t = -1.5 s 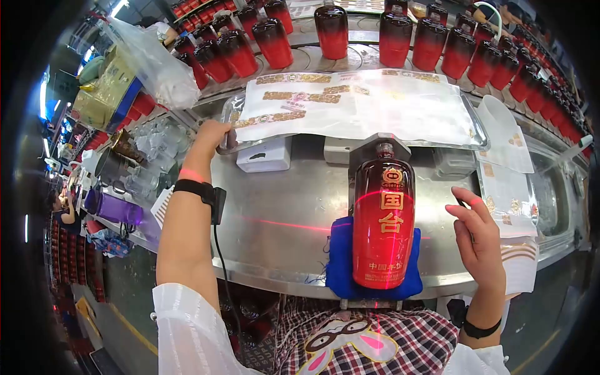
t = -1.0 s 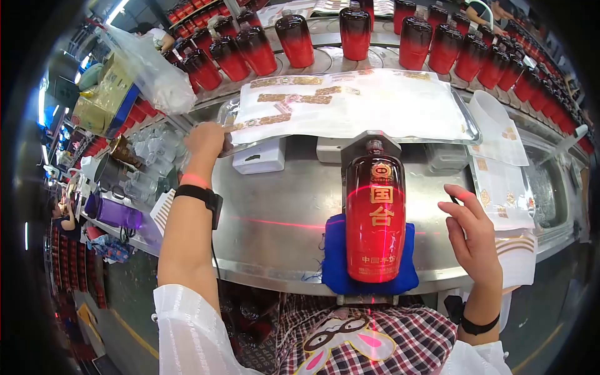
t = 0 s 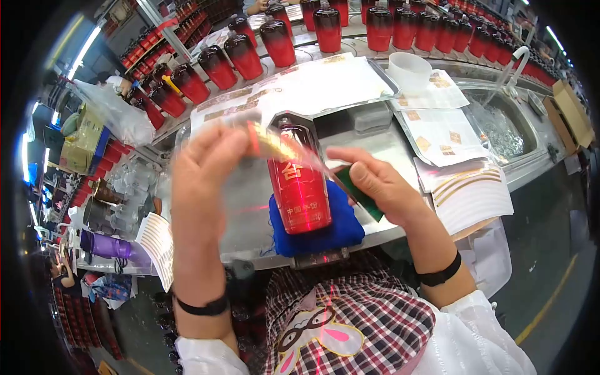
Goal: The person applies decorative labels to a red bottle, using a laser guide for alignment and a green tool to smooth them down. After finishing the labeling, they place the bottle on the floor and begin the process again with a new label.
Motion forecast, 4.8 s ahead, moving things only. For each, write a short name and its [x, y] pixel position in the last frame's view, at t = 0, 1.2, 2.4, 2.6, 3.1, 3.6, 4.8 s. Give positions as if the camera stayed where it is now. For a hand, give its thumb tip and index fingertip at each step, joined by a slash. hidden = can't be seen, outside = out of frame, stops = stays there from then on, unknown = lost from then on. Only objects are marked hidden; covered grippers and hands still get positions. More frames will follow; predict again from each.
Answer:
gold decorative label strip: [286, 148] [302, 200] [301, 199] [302, 199] [303, 200] [305, 200] [307, 197]
green scraper tool: [360, 192] [349, 179] [348, 177] [349, 177] [350, 179] [346, 172] [326, 186]
left hand: [238, 137]/[251, 131] [254, 206]/[263, 205] [251, 202]/[260, 204] [252, 202]/[262, 205] [256, 206]/[264, 205] [250, 203]/[254, 199] [281, 193]/[271, 173]
right hand: [350, 169]/[330, 156] [326, 185]/[336, 183] [326, 181]/[335, 181] [327, 182]/[336, 182] [327, 183]/[337, 183] [326, 177]/[332, 168] [315, 216]/[305, 188]

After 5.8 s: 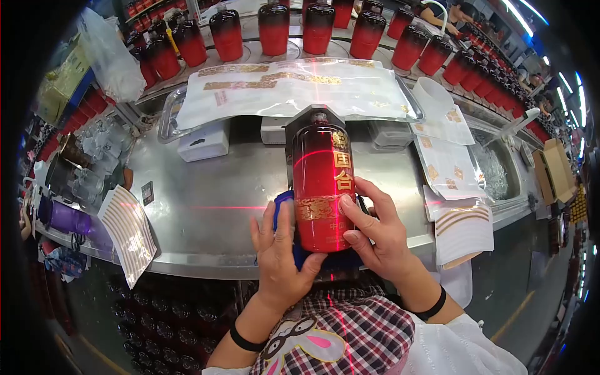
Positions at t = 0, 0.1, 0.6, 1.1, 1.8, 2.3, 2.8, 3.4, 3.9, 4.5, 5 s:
red and black bottle: [323, 185] [323, 186] [328, 185] [329, 184] [332, 184] [331, 182] [330, 184] [332, 180] [331, 181] [334, 185] [341, 184]
gold decorative label strip: [320, 207] [320, 207] [326, 207] [329, 207] [333, 208] [330, 208] [332, 208] [330, 208] [332, 208] [335, 209] [343, 207]
green scraper tool: [362, 204] [362, 205] [370, 208] hidden hidden hidden [367, 208] hidden hidden [378, 227] [375, 225]
left hand: [329, 254]/[289, 206] [328, 251]/[290, 204] [333, 246]/[302, 193] [334, 248]/[304, 194] [340, 249]/[312, 193] [338, 250]/[307, 194] [336, 243]/[312, 190] [321, 202]/[293, 163] unknown
right hand: [343, 234]/[341, 201] [343, 234]/[341, 201] [346, 239]/[348, 203] [356, 239]/[361, 204] [353, 245]/[358, 203] [349, 246]/[353, 203] [369, 200]/[371, 186] [365, 232]/[357, 200] [359, 230]/[350, 198] [381, 213]/[374, 202] [374, 209]/[368, 198]

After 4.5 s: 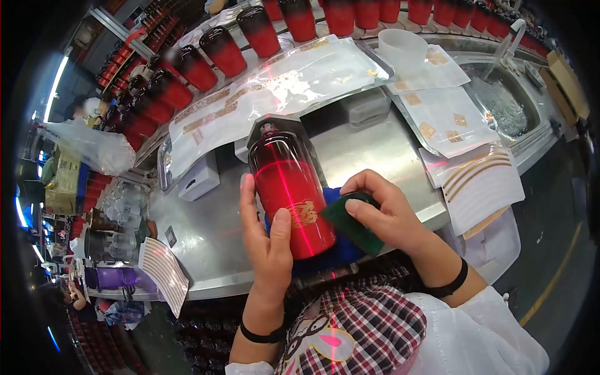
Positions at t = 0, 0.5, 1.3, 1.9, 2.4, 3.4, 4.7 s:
red and black bottle: [291, 193] [291, 193] [284, 195] [285, 196] [291, 191] [284, 223] [284, 223]
gold decorative label strip: [302, 215] [304, 213] [291, 217] [298, 214] [292, 213] [292, 249] [292, 249]
green scraper tool: [352, 221] [348, 220] [323, 177] hidden hidden [421, 281] [419, 230]
left hand: [282, 210]/[252, 177] [285, 208]/[285, 186] [272, 216]/[265, 195] [276, 211]/[254, 185] [266, 211]/[251, 183] [420, 295]/[431, 269] [422, 238]/[419, 237]
right hand: [350, 206]/[344, 195] [341, 205]/[335, 192] [306, 217]/[312, 210] [309, 205]/[317, 203] [306, 209]/[318, 203] [493, 300]/[508, 266] [503, 61]/[511, 65]

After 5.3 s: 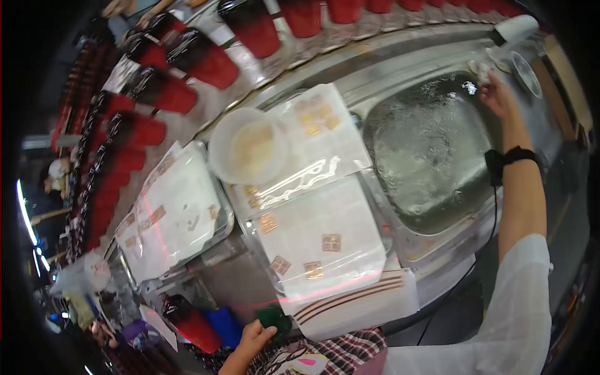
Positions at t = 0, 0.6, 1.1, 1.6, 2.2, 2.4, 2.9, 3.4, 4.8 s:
red and black bottle: [192, 325] [192, 325] [192, 325] [187, 324] [193, 308] [194, 308] [191, 310] [195, 306] [196, 300]
gold decorative label strip: [194, 340] [194, 340] [194, 340] [189, 339] [196, 326] [196, 326] [194, 329] [197, 323] [201, 318]
green scraper tool: [275, 322] [277, 319] outside [222, 374] [214, 339] [214, 337] [197, 338] [201, 340] [203, 333]
left hand: [274, 328]/[273, 326] [277, 329]/[278, 318] outside [211, 367]/[198, 359] [208, 346]/[178, 330] [191, 342]/[172, 320] [210, 348]/[179, 332] [210, 338]/[176, 331] [180, 329]/[168, 309]
right hand: [487, 69]/[482, 77] [493, 71]/[493, 74] outside outside/[210, 367] [207, 336]/[202, 326] [207, 333]/[203, 323] [194, 337]/[189, 327] [196, 339]/[191, 328] [199, 334]/[195, 324]

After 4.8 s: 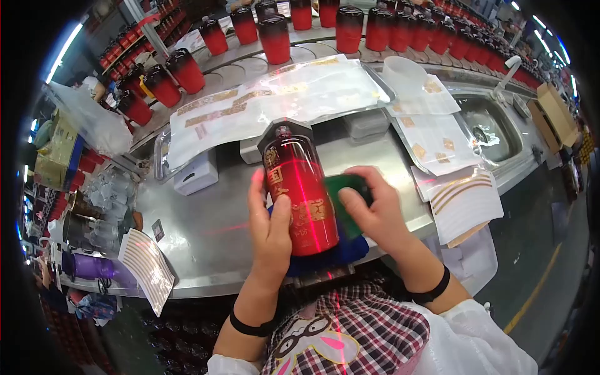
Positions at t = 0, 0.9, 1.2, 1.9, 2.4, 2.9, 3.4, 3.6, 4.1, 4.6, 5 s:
gold decorative label strip: [307, 211] [300, 214] [302, 214] [295, 211] [303, 212] [294, 216] [293, 215] [291, 216] [299, 214] stops
green scraper tool: [346, 201] [338, 218] [338, 218] [338, 218] [339, 219] [307, 221] [316, 204] [319, 219] [333, 169] [306, 212] [324, 216]
left hand: [286, 198]/[263, 171] [285, 214]/[269, 180] [289, 207]/[269, 173] [314, 245]/[311, 215] [297, 236]/[289, 206] [309, 251]/[262, 211] [315, 250]/[255, 206] [318, 249]/[266, 203] stops
right hand: [340, 198]/[341, 179] [334, 210]/[333, 192] unknown

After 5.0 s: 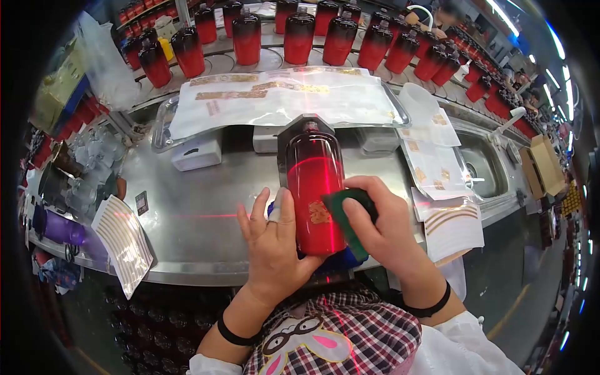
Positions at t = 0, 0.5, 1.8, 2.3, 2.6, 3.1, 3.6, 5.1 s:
green scraper tool: [349, 217] [357, 217] [354, 225] [354, 225] [355, 225] [355, 225] [354, 229] [344, 230]
left hand: [328, 248]/[287, 192] [329, 252]/[304, 207] [306, 210]/[287, 179] [301, 217]/[285, 178] [302, 217]/[286, 179] [305, 215]/[285, 176] [309, 202]/[284, 168] [311, 215]/[288, 165]
right hand: [348, 207]/[349, 184] [354, 202]/[353, 184] [352, 211]/[351, 195] [352, 211]/[351, 196] [352, 212]/[352, 195] [355, 211]/[354, 195] [351, 219]/[351, 200] [340, 221]/[337, 204]

